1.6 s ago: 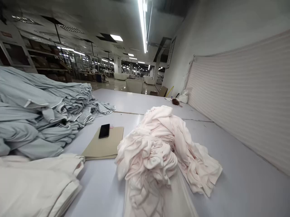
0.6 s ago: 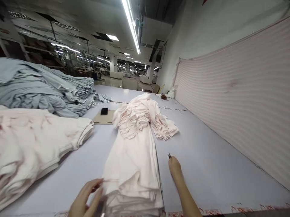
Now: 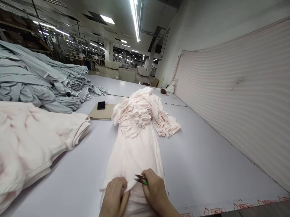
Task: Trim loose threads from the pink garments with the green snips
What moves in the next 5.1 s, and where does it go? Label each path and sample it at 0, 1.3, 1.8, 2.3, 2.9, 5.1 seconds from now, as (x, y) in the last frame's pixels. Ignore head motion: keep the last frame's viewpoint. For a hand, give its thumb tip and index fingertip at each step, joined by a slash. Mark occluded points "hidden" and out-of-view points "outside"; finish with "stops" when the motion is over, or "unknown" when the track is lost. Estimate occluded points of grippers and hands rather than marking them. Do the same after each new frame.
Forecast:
green thread snips: (142, 180) (143, 182) (144, 176) (140, 174) (146, 170) (128, 174)
right hand: (146, 183)/(140, 181) (142, 186)/(139, 180) (142, 178)/(140, 171) (142, 175)/(139, 169) (148, 173)/(143, 170) (127, 175)/(125, 173)

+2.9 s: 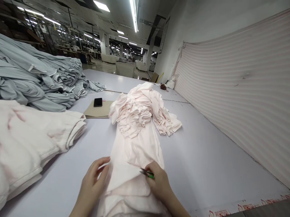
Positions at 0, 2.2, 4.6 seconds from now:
green thread snips: (148, 174) (128, 181) (137, 193)
pale pink garment stack: (137, 154) (133, 155) (135, 159)
left hand: (109, 166)/(109, 161) (110, 186)/(116, 187) unknown
right hand: (150, 178)/(144, 174) (127, 182)/(125, 180) (133, 199)/(131, 191)

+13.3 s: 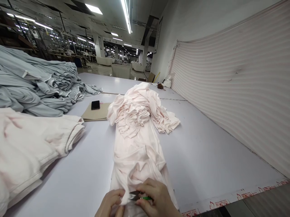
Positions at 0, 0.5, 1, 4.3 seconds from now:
green thread snips: (140, 196) (138, 196) (142, 183) (139, 175)
right hand: (135, 203)/(133, 192) (136, 199)/(132, 193) (144, 188)/(138, 184) (142, 181)/(136, 178)

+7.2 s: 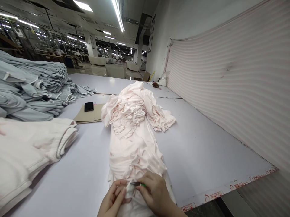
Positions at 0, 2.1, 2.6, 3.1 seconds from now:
green thread snips: (138, 184) (153, 181) (151, 179) (149, 176)
pale pink garment stack: (134, 157) (140, 148) stops
right hand: (139, 188)/(136, 185) (150, 184)/(147, 176) (148, 182)/(144, 179) (146, 181)/(144, 172)

